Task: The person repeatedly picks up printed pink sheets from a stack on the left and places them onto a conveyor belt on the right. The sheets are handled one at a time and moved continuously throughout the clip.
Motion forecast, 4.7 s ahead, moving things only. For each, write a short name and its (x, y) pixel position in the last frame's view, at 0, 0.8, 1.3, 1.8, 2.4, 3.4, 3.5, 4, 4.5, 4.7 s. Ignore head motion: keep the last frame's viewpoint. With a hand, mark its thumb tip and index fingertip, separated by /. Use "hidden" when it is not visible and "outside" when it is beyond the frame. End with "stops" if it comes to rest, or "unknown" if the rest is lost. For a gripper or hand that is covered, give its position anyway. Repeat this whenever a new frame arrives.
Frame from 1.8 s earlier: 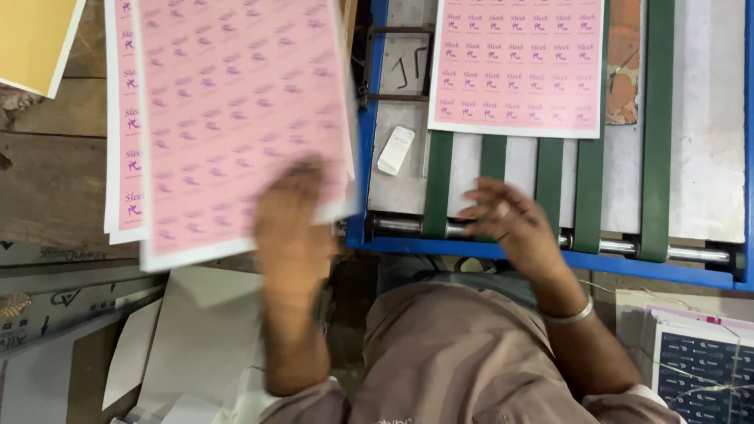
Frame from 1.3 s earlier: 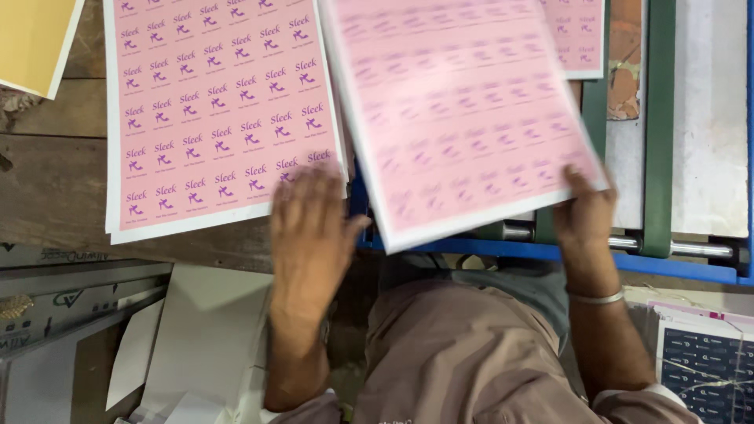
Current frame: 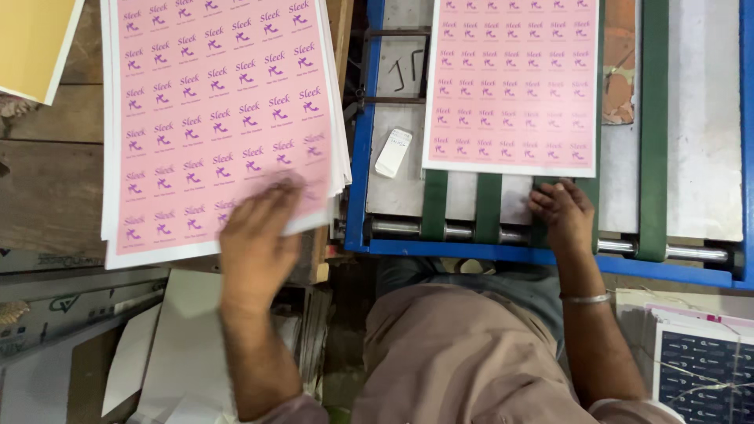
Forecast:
pink printed label sheet: (219, 118) (490, 95) (517, 137) (515, 93) (510, 9) (510, 9) (510, 9) hidden hidden hidden
pink printed label sheet: hidden (219, 107) (219, 107) (219, 107) (257, 119) (515, 140) (514, 139) (510, 85) (512, 59) (512, 59)
pink printed label sheet: hidden hidden hidden hidden (222, 113) (222, 113) (222, 113) (222, 113) (210, 116) (304, 125)
left hand: (291, 216)/(290, 185) (353, 207)/(321, 167) (315, 199)/(309, 177) (316, 200)/(310, 178) (334, 212)/(332, 172) (308, 202)/(304, 176) (309, 205)/(304, 177) (313, 208)/(304, 177) (253, 189)/(254, 158) (398, 224)/(396, 180)
right hand: (559, 184)/(556, 177) (569, 172)/(582, 158) (581, 240)/(590, 232) (574, 178)/(587, 184) (485, 205)/(472, 181) (577, 240)/(584, 234) (573, 236)/(579, 230) (566, 171)/(573, 167) (523, 192)/(514, 175) (472, 225)/(448, 192)

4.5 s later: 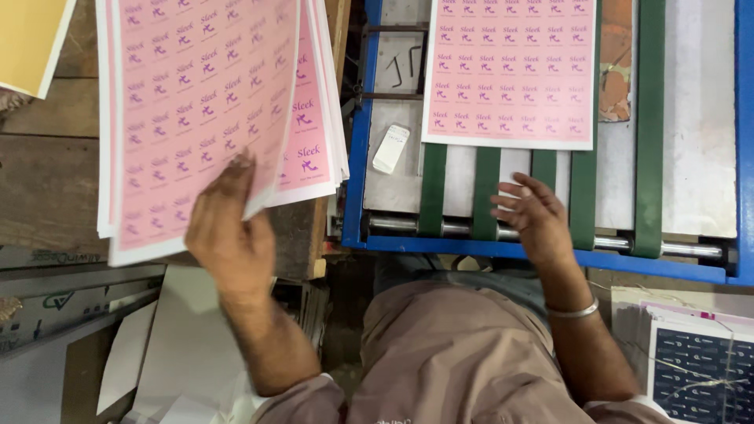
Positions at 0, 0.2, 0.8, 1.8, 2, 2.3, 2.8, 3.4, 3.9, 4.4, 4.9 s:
pink printed label sheet: (206, 118) (301, 126) (531, 96) (513, 73) (507, 57) (507, 57) (507, 57) (507, 57) hidden hidden hidden
pink printed label sheet: (309, 135) (309, 135) (309, 135) (220, 109) (202, 110) (316, 133) (527, 86) (510, 125) (509, 72) (526, 44) (526, 44)
pink printed label sheet: hidden hidden hidden hidden (214, 101) (214, 101) (214, 101) (214, 101) (214, 101) (245, 98) (486, 100)
left hand: (250, 191)/(251, 161) (397, 224)/(394, 180) (313, 193)/(297, 166) (311, 213)/(302, 183) (254, 186)/(250, 166) (438, 228)/(435, 188) (328, 192)/(310, 155) (317, 191)/(303, 162) (313, 200)/(302, 172) (324, 207)/(318, 168) (372, 229)/(340, 181)
right hand: (521, 191)/(512, 174) (471, 225)/(447, 191) (605, 184)/(616, 177) (559, 168)/(554, 164) (537, 184)/(533, 173) (460, 217)/(436, 193) (591, 171)/(607, 157) (571, 223)/(574, 219) (560, 162)/(563, 157) (495, 199)/(482, 174) (571, 180)/(579, 165)

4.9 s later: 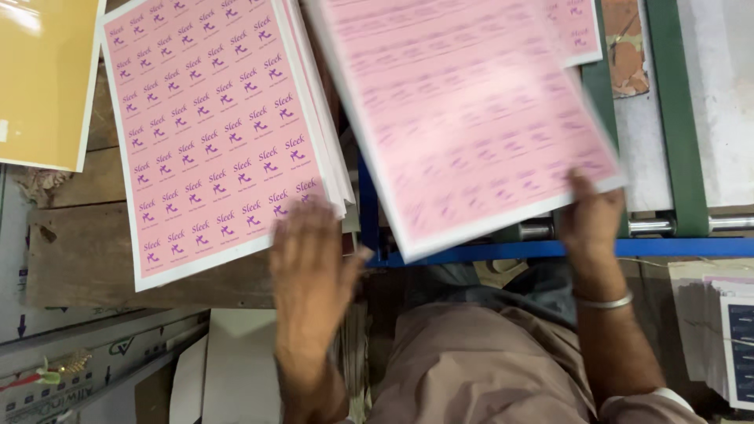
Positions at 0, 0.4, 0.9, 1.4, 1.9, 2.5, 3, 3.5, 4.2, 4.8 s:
pink printed label sheet: (465, 106) (536, 132) (531, 105) (580, 58) (580, 58) (580, 58) hidden hidden hidden hidden
pink printed label sheet: (214, 132) (214, 132) (214, 132) (247, 121) (394, 141) (537, 116) (514, 96) (498, 62) stops
pink printed label sheet: hidden hidden hidden hidden (229, 152) (229, 152) (229, 152) (198, 158) (457, 98) (517, 133)
left hand: (367, 249)/(329, 207) (308, 233)/(306, 209) (318, 235)/(313, 212) (296, 235)/(299, 213) (472, 269)/(453, 222) (321, 219)/(314, 197) (321, 226)/(302, 205) (300, 245)/(299, 206) (371, 229)/(336, 192) (320, 215)/(299, 193)
right hand: (575, 171)/(583, 154) (614, 232)/(620, 222) (592, 178)/(602, 173) (573, 182)/(572, 171) (498, 201)/(488, 188) (616, 210)/(621, 208) (589, 174)/(603, 176) (566, 171)/(561, 162) (561, 156)/(570, 137) (593, 226)/(597, 220)

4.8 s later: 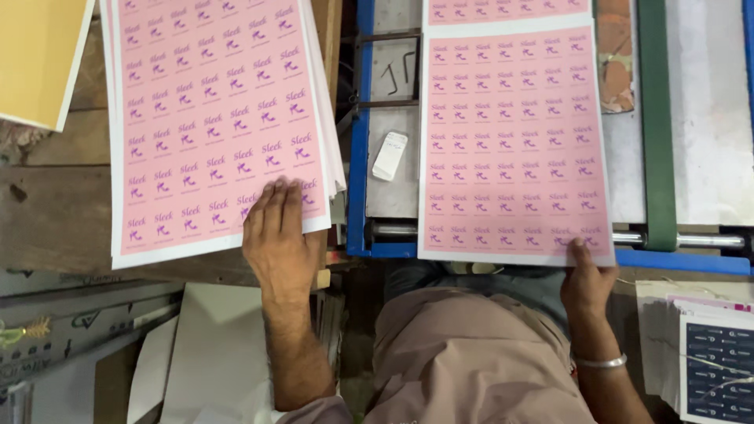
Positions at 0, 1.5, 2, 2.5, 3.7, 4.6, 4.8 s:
pink printed label sheet: (514, 144) (545, 41) (545, 41) hidden hidden hidden hidden
pink printed label sheet: (217, 120) (400, 119) (519, 135) (510, 104) (570, 34) hidden hidden
pink printed label sheet: hidden (195, 134) (195, 134) (195, 134) (465, 111) (516, 110) (521, 92)
left hand: (314, 209)/(295, 184) (415, 259)/(390, 208) (315, 211)/(301, 187) (309, 220)/(303, 192) (352, 226)/(326, 192) (312, 213)/(302, 191) (313, 221)/(304, 194)
right hand: (578, 241)/(582, 234) (519, 183)/(521, 161) (593, 228)/(600, 216) (577, 187)/(594, 190) (575, 162)/(579, 155) (584, 191)/(591, 190) (577, 178)/(577, 171)

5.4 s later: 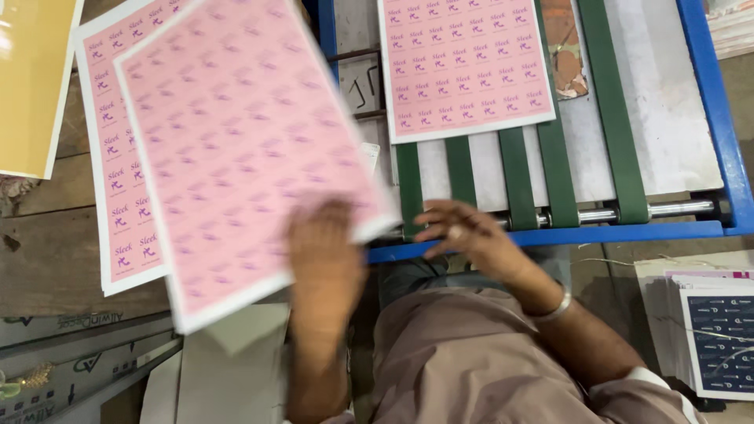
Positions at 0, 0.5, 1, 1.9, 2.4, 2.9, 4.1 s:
pink printed label sheet: (250, 153) (420, 121) (481, 144) (354, 152) (354, 152) (354, 152) hidden
pink printed label sheet: (120, 183) (120, 183) (120, 183) (120, 183) (120, 183) (101, 317) (479, 76)
left hand: (348, 240)/(342, 201) (322, 227)/(293, 197) (276, 225)/(276, 201) (232, 381)/(202, 367) (236, 392)/(206, 377) (247, 361)/(214, 345) (285, 267)/(281, 242)
right hand: (453, 229)/(432, 206) (539, 170)/(547, 162) (562, 226)/(571, 214) (595, 187)/(586, 185) unknown

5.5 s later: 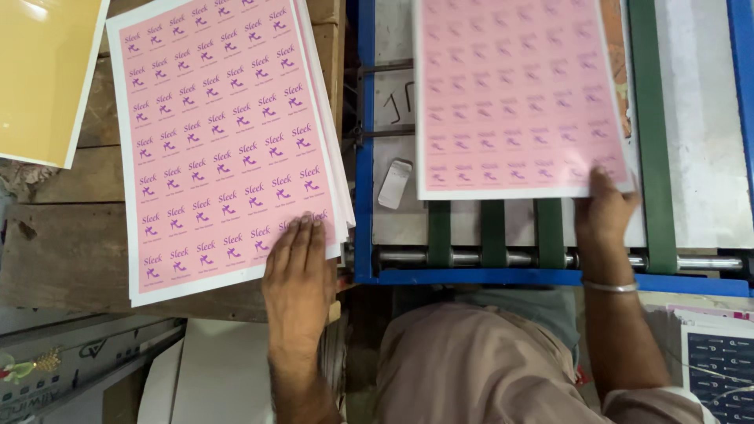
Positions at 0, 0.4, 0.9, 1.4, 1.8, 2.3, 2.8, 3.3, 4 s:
pink printed label sheet: (521, 88) (516, 121) (510, 72) (525, 45) (525, 45) (525, 45) hidden hidden hidden
pink printed label sheet: (222, 141) (222, 141) (222, 141) (291, 148) (443, 115) (512, 130) (504, 79) (501, 57) (501, 57)
pink printed label sheet: hidden hidden hidden (219, 142) (219, 142) (219, 142) (219, 142) (291, 155) (526, 116)
left hand: (331, 254)/(318, 223) (318, 248)/(307, 224) (317, 266)/(308, 234) (395, 255)/(391, 214) (364, 249)/(330, 212) (324, 241)/(319, 220) (324, 256)/(315, 225) (391, 245)/(388, 211) (317, 234)/(302, 207)
right hand: (598, 166)/(610, 162) (586, 211)/(592, 201) (565, 149)/(566, 143) (455, 246)/(439, 214) (551, 174)/(560, 165) (585, 221)/(596, 217) (559, 166)/(558, 160) (463, 243)/(442, 216) (592, 210)/(608, 205)

